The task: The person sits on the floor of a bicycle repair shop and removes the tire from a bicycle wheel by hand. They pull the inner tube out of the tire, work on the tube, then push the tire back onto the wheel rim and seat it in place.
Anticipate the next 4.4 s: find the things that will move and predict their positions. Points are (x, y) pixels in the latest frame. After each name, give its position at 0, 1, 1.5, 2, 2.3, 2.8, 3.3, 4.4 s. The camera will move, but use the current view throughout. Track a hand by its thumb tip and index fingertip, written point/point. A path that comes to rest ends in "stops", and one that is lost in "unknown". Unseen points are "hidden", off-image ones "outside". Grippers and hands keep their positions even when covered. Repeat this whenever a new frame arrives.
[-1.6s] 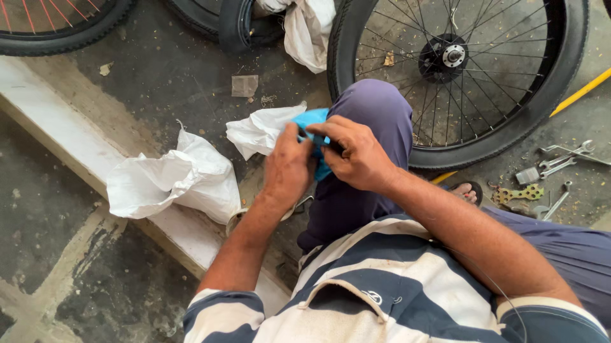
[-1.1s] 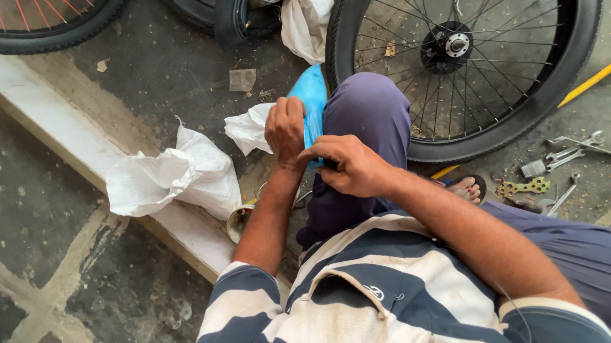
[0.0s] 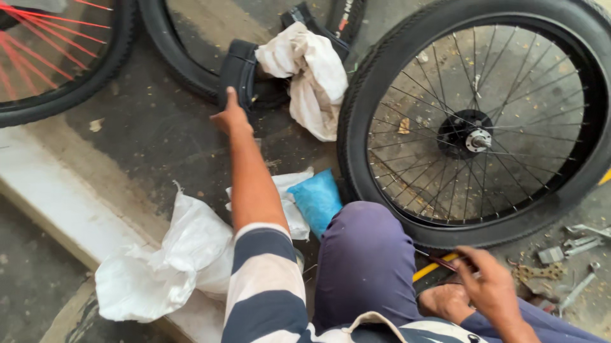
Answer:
dark grey inner tube: (239, 74) (388, 230) (271, 128) (289, 157) stops
folded black inner tube with white print: (307, 23) (307, 23) (307, 23) (307, 23) (310, 35) (418, 75) (537, 287) hidden
left hand: (232, 82)/(210, 112) (355, 306)/(357, 283) (266, 198)/(253, 182) (295, 34)/(275, 44) (319, 39)/(292, 53) (381, 115)/(367, 75) (443, 307)/(480, 286) (379, 272)/(390, 260)
right hand: (455, 260)/(458, 245) (498, 204)/(502, 213) (535, 221)/(542, 226) (433, 259)/(436, 252) (425, 260)/(430, 257) (485, 221)/(498, 211) outside (386, 274)/(404, 263)

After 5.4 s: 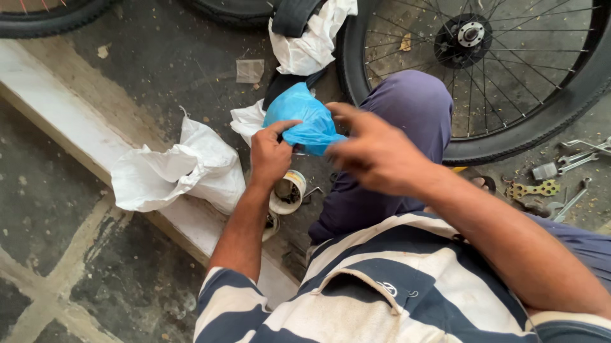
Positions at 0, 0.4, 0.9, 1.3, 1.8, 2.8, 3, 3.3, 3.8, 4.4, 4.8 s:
blue plastic bag: (302, 119) (308, 135) (315, 120) (304, 130) (299, 148) (258, 129) stops
dark grey inner tube: (284, 84) (284, 84) (284, 84) (284, 84) (284, 84) (284, 84) (287, 76) (279, 77) (256, 65) outside (462, 33)
left hand: (297, 130)/(301, 122) (289, 137)/(282, 122) (317, 142)/(312, 137) (310, 156)/(300, 149) (303, 142)/(303, 130) (310, 120)/(300, 107) (308, 80)/(285, 62) (294, 79)/(274, 64) (267, 92)/(241, 55) outside (491, 39)/(491, 17)
right hand: (351, 164)/(334, 147) (327, 141)/(325, 132) (326, 148)/(330, 132) (323, 151)/(329, 134) (319, 153)/(322, 139) (422, 190)/(429, 178) (420, 196)/(426, 184) (436, 203)/(442, 193) (436, 184)/(441, 174) (529, 176)/(555, 156) (475, 111)/(483, 92)

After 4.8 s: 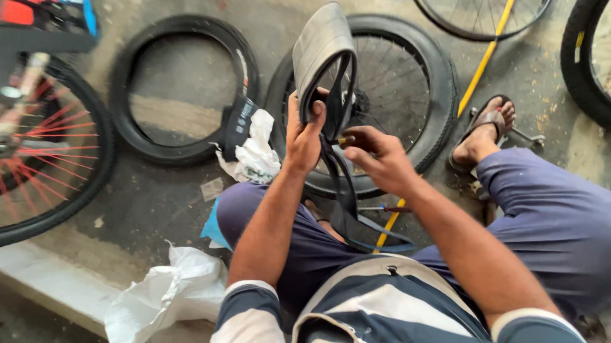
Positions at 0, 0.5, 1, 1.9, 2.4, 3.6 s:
dark grey inner tube: (329, 105) (358, 87) (370, 133) (341, 131) (346, 136) (353, 139)
left hand: (319, 104)/(319, 93) (289, 68)/(262, 63) (382, 50)/(375, 31) (356, 163)/(353, 149) (363, 164)/(359, 161) (368, 166)/(363, 164)
right hand: (348, 146)/(348, 133) (450, 107)/(454, 112) (393, 162)/(411, 173) (366, 165)/(369, 176) (373, 168)/(374, 163) (377, 165)/(372, 170)

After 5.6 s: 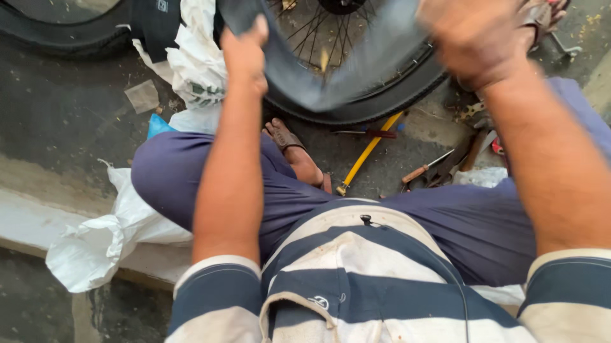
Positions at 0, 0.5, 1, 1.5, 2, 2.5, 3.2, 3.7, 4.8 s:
dark grey inner tube: (320, 86) (355, 67) (373, 63) (357, 60) (366, 50) (348, 68) (363, 47) (364, 50) (323, 23)
black spoked bicycle wheel with tire: (342, 11) (349, 4) outside outside outside outside outside outside outside
left hand: (262, 11)/(252, 4) outside (296, 50)/(289, 27) outside (302, 53)/(304, 49) (264, 12)/outside (266, 5)/outside (274, 17)/(271, 12) (203, 15)/(194, 2)
right hand: (439, 41)/(431, 27) (427, 57)/(419, 47) (453, 43)/(452, 11) (423, 59)/(420, 18) (419, 33)/(410, 13) (412, 76)/(401, 50) (445, 57)/(436, 14) (453, 44)/outside unknown

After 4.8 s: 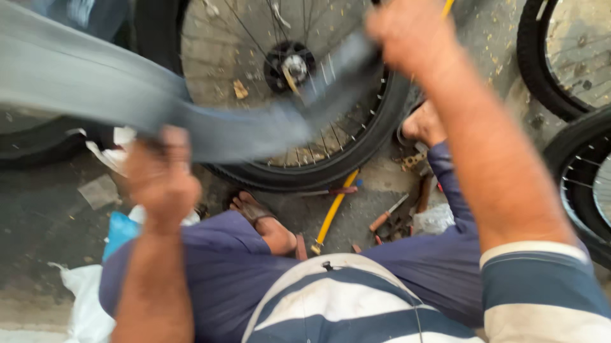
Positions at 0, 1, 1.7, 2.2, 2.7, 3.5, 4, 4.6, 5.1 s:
dark grey inner tube: (277, 124) (296, 121) (267, 132) (289, 105) (327, 125) (335, 126) (332, 97) (340, 72) (344, 82)
black spoked bicycle wheel with tire: (290, 67) (296, 62) (295, 56) (292, 63) (305, 71) (295, 87) (292, 89) (293, 83) (288, 84)
left hand: (164, 135)/(154, 123) (225, 106)/(213, 99) (133, 82)/(111, 74) (202, 93)/(189, 88) (312, 71)/(305, 69) (260, 202)/(256, 200) (269, 202)/(259, 187) (329, 166)/(317, 162) (274, 119)/(281, 107)

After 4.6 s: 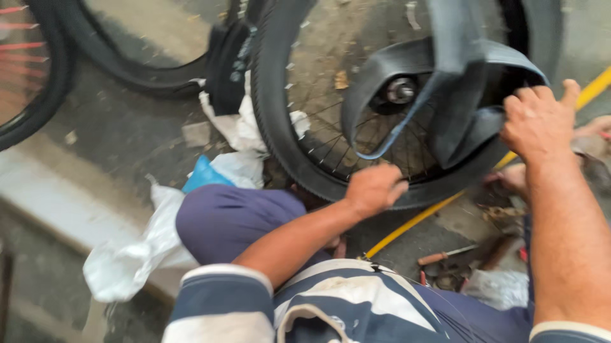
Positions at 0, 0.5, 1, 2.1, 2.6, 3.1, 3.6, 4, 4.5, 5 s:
dark grey inner tube: (453, 91) (454, 105) (403, 120) (373, 178) (390, 149) (371, 153) (370, 165) (375, 190) (374, 188) (382, 191)
black spoked bicycle wheel with tire: (397, 92) (391, 89) (391, 75) (390, 87) (388, 105) (389, 104) (390, 108) (388, 112) (385, 115) (388, 121)
left hand: (401, 184)/(389, 175) (364, 122)/(376, 113) (430, 100)/(454, 91) (307, 87)/(290, 72) (313, 117)/(294, 100) (354, 190)/(351, 186) (363, 196)/(372, 177) (353, 199)/(358, 195) (366, 191)/(368, 182) (381, 187)/(377, 188)
right hand: (510, 116)/(512, 113) (514, 139)/(514, 127) (426, 166)/(431, 153) (434, 153)/(440, 137) (417, 181)/(463, 135) (404, 172)/(402, 154) (391, 200)/(389, 185) (386, 223)/(392, 199) (376, 212)/(375, 197) (389, 227)/(386, 208)

